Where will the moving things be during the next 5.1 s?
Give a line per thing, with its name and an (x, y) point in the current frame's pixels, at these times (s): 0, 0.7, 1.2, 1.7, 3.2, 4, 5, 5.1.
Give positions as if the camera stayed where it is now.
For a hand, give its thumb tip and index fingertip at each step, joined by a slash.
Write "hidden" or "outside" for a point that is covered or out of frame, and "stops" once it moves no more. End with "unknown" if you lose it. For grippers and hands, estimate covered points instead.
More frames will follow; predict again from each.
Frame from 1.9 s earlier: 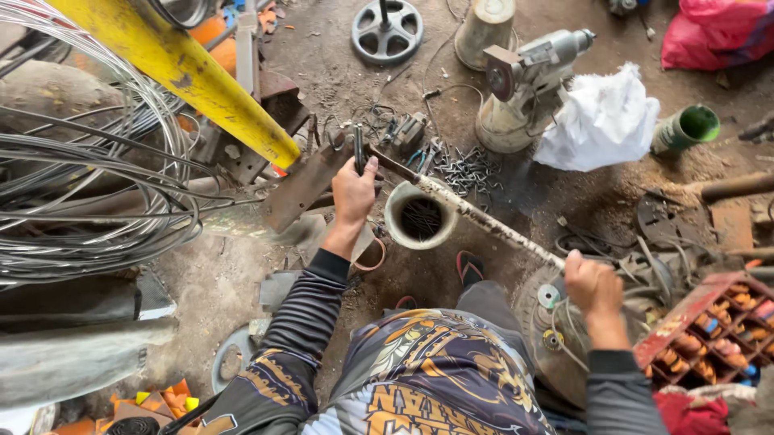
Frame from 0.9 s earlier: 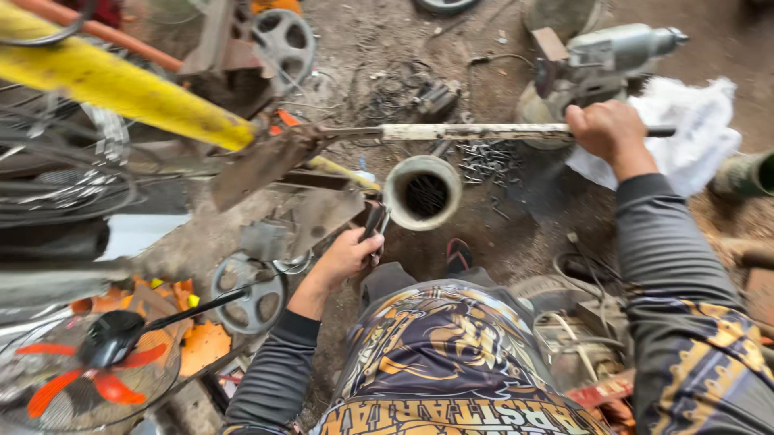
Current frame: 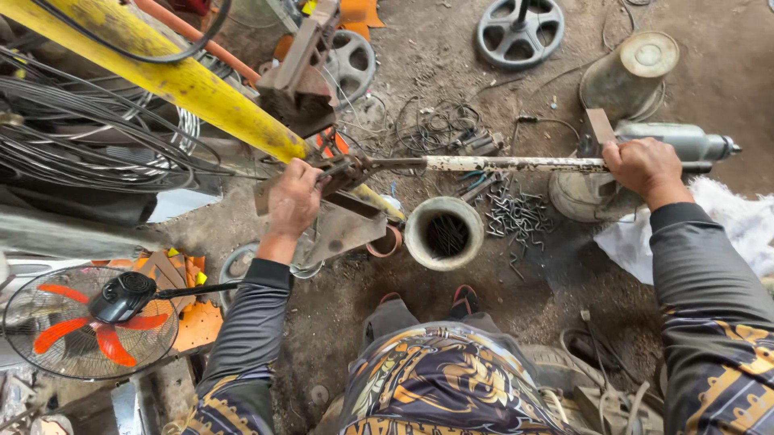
long lever handle with chipped white paint: (526, 164) (533, 121) (536, 120) (547, 142) (428, 301) (448, 310) (534, 173) (534, 173)
bunch of short steel rods: (322, 179) (298, 173) (303, 172) (304, 172) (308, 157) (311, 161) (339, 149) (343, 146)
left hand: (327, 180)/(320, 172) (299, 178)/(300, 164) (306, 177)/(304, 164) (307, 176)/(304, 168) (306, 164)/(297, 156) (303, 166)/(298, 154) (347, 149)/(343, 141) (350, 151)/(345, 144)
right hand: (608, 143)/(618, 160) (614, 73)/(626, 100) (623, 76)/(630, 103) (636, 114)/(643, 138) (424, 409)/(422, 412) (439, 403)/(448, 411) (400, 158)/(397, 153) (397, 155)/(397, 138)

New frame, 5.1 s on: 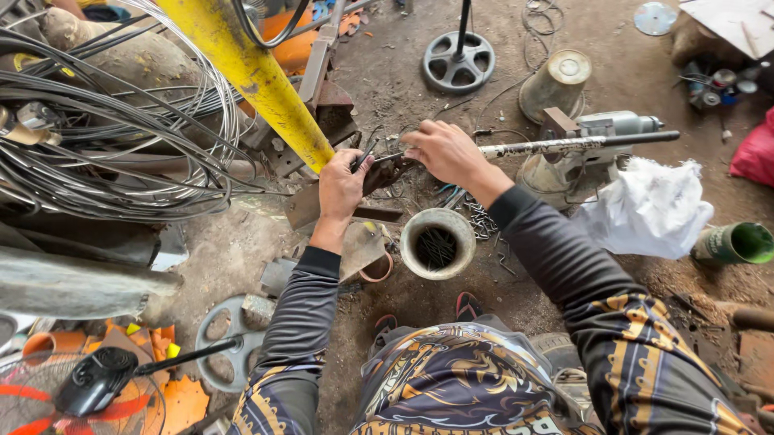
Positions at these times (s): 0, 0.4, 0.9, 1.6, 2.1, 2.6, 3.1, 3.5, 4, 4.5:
long lever handle with chipped white paint: (538, 146) (502, 97) (504, 122) (525, 260) (487, 291) (469, 313) (456, 320) (453, 321) (460, 309) (512, 274)
bunch of short steel rods: (363, 156) (371, 169) (372, 171) (333, 165) (285, 184) (345, 205) (357, 195) (356, 193) (360, 184) (377, 184)
left hand: (372, 159)/(364, 155) (366, 179)/(362, 161) (367, 182)/(366, 160) (341, 168)/(336, 160) (296, 177)/(310, 195) (357, 207)/(360, 225) (376, 202)/(377, 212) (376, 204)/(377, 214) (382, 197)/(381, 211) (393, 193)/(401, 202)
right hand: (414, 157)/(410, 143) (441, 138)/(441, 115) (536, 95)/(545, 107) (606, 299)/(608, 321) (554, 373)/(553, 389) (525, 407)/(523, 420) (510, 415)/(503, 429) (505, 417)/(497, 430) (516, 404)/(507, 418) (592, 337)/(589, 352)

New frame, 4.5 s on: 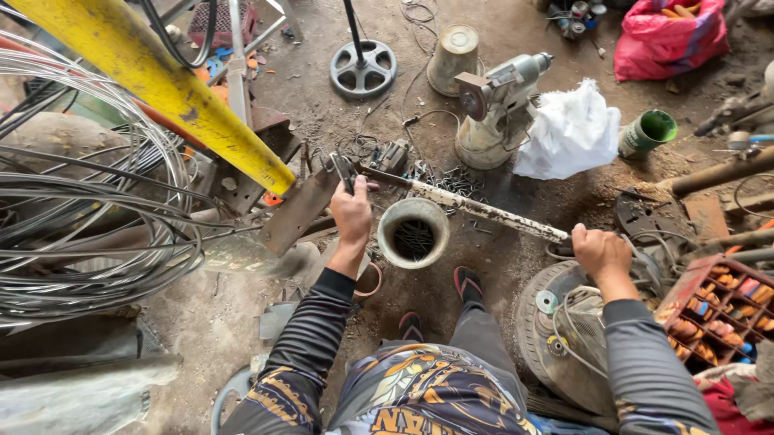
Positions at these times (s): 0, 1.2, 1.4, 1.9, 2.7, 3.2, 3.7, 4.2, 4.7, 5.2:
long lever handle with chipped white paint: (493, 214) (453, 143) (450, 152) (435, 142) (422, 130) (424, 125) (435, 128) (433, 127) (436, 126) (444, 128)
bunch of short steel rods: (343, 173) (448, 240) (445, 210) (324, 206) (293, 227) (302, 218) (306, 214) stops
left hand: (361, 173)/(371, 180) (455, 246)/(455, 256) (452, 216)/(452, 225) (323, 217)/(320, 199) (298, 226)/(292, 215) (305, 216)/(300, 211) (309, 212)/(302, 209) stops
right hand: (583, 224)/(588, 242) (511, 101)/(524, 112) (508, 106)/(521, 119) (484, 95)/(499, 105) (456, 80)/(473, 87) (456, 75)/(471, 83) (475, 78)/(484, 87) (471, 79)/(480, 88) (471, 77)/(483, 86) (488, 80)/(501, 88)

